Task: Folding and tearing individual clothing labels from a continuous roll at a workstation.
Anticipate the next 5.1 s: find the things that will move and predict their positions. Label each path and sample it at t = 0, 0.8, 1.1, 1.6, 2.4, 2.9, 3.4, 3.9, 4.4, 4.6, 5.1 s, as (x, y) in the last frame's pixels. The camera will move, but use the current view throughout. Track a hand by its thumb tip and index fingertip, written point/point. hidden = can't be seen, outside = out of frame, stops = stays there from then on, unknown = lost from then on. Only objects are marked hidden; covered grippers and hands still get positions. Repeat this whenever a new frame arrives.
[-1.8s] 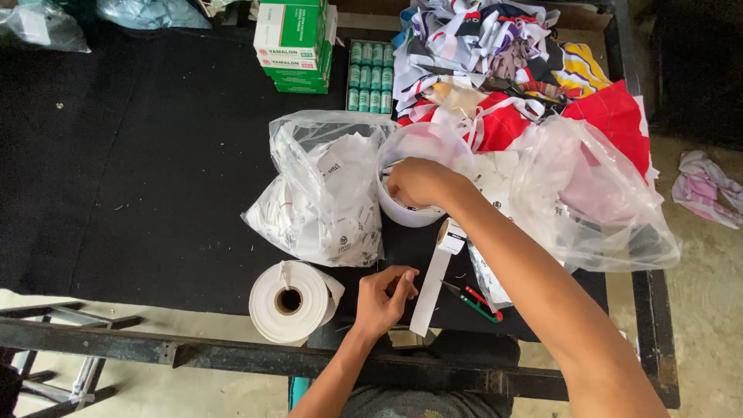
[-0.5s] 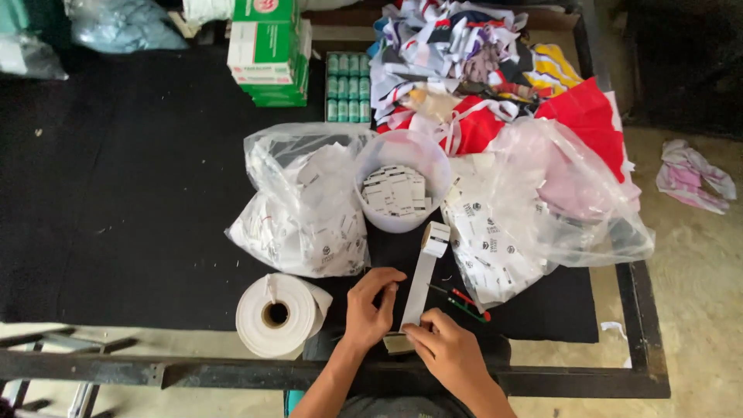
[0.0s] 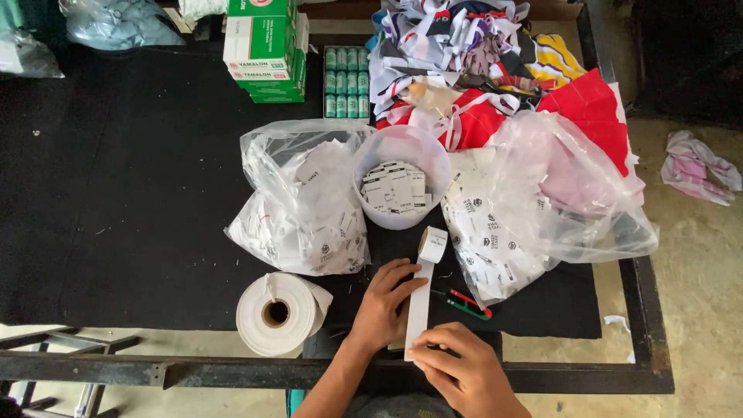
right hand: (417, 361)/(405, 353) (432, 261)/(426, 243) (434, 282)/(424, 268) (420, 291)/(415, 281) (419, 293)/(414, 281) (421, 290)/(415, 280) (422, 291)/(418, 282) (421, 289)/(417, 283) (420, 292)/(417, 288) stops

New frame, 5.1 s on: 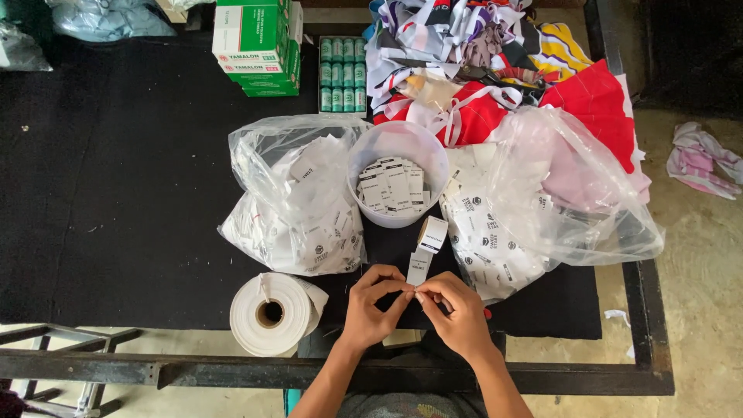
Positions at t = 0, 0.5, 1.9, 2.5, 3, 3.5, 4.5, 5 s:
right hand: (420, 294)/(416, 294) (419, 294)/(417, 293) (419, 296)/(416, 296) (418, 296)/(416, 297) (419, 297)/(416, 295) (428, 294)/(423, 287) (423, 300)/(422, 300) (435, 302)/(431, 296)

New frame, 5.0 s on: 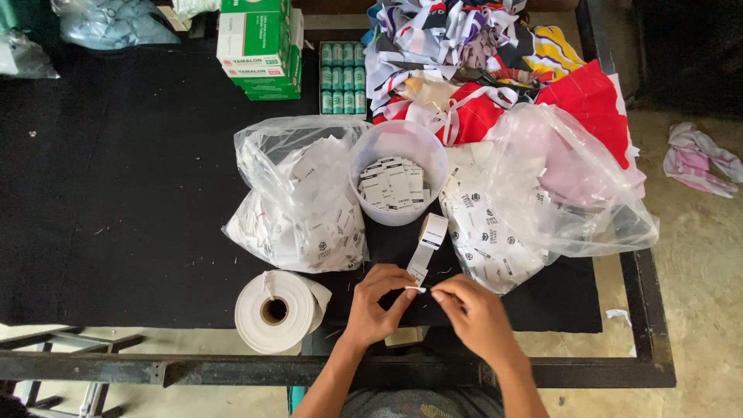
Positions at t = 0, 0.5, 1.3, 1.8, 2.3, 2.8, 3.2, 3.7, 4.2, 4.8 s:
green and red thread snips: (456, 301) (454, 293) (433, 293) stops
right hand: (436, 297)/(432, 291) (452, 306)/(458, 282) (436, 304)/(427, 291) (442, 297)/(427, 302) (442, 293)/(441, 318) (440, 294)/(436, 317) (440, 293)/(443, 321) (440, 296)/(438, 320) (433, 294)/(426, 308) (433, 292)/(437, 318)

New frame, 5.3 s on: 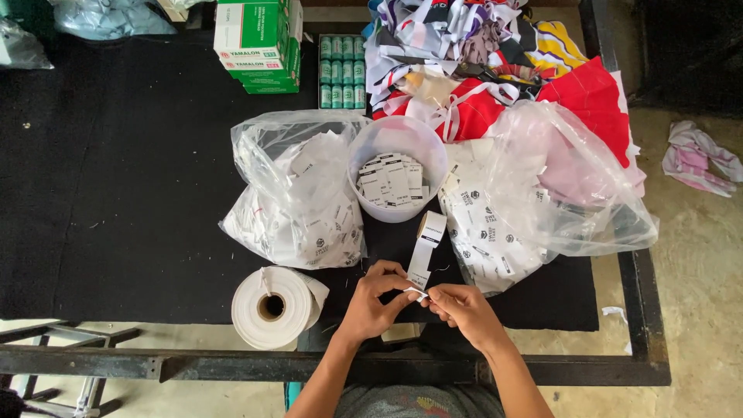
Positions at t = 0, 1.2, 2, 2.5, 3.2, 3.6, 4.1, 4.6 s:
right hand: (429, 291)/(421, 310) (435, 290)/(422, 311) (433, 289)/(430, 316) (433, 289)/(431, 315) (434, 292)/(421, 307) (433, 293)/(427, 310) (434, 293)/(426, 309) (431, 292)/(436, 315)

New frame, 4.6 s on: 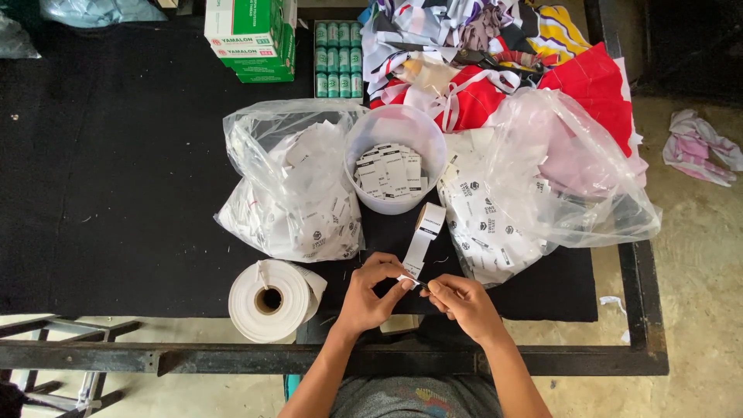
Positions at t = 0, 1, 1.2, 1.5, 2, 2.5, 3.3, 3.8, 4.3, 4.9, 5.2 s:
green and red thread snips: (427, 287) (425, 287) (425, 287) (425, 286) (425, 289) (425, 289) (445, 269) (450, 281) hidden hidden hidden
cut white clothing label: hidden hidden hidden hidden hidden hidden hidden (405, 262) (428, 274) (415, 275) (417, 274)
left hand: (412, 281)/(412, 282) (410, 280)/(412, 281) (410, 281)/(412, 283) (414, 283)/(413, 283) (414, 283)/(413, 283) (416, 287)/(414, 286) (405, 281)/(411, 287) (404, 274)/(412, 267) (417, 312)/(421, 305) (402, 307)/(405, 287) (415, 308)/(415, 316)
right hand: (430, 284)/(435, 308) (428, 281)/(435, 309) (428, 279)/(435, 310) (427, 277)/(432, 309) (426, 284)/(431, 305) (424, 282)/(428, 305) (444, 280)/(448, 260) (443, 278)/(444, 264) (422, 280)/(410, 280) (415, 266)/(418, 277) (421, 264)/(415, 262)

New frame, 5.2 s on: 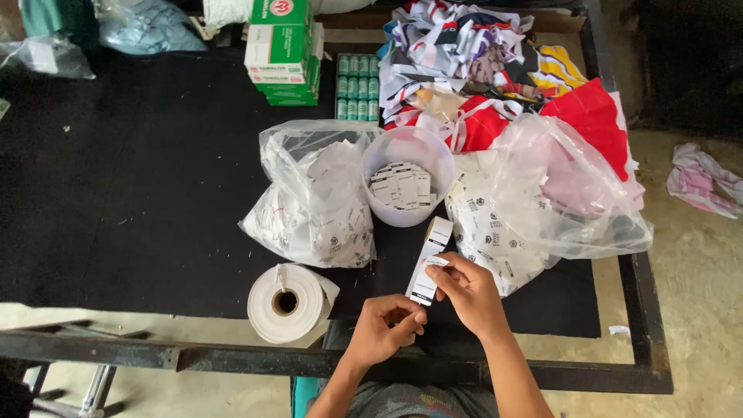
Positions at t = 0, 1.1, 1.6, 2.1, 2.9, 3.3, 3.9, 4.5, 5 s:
green and red thread snips: hidden (463, 289) (463, 289) hidden hidden (451, 279) (443, 294) (430, 298) (428, 300)
cut white clothing label: (427, 280) (427, 188) (394, 180) hidden hidden hidden hidden hidden hidden
left hand: (424, 312)/(424, 321) (406, 313)/(416, 294) (408, 302)/(411, 299) (411, 283)/(412, 271) (422, 283)/(427, 280) (424, 283)/(429, 282) (418, 285)/(424, 291) (420, 288)/(422, 288) (420, 290)/(419, 303)
right hand: (431, 270)/(425, 270) (439, 178)/(434, 173) (406, 183)/(395, 168) (423, 287)/(417, 271) (425, 290)/(417, 283) (449, 290)/(456, 279) (450, 295)/(439, 284) (430, 304)/(421, 296) (429, 305)/(419, 301)

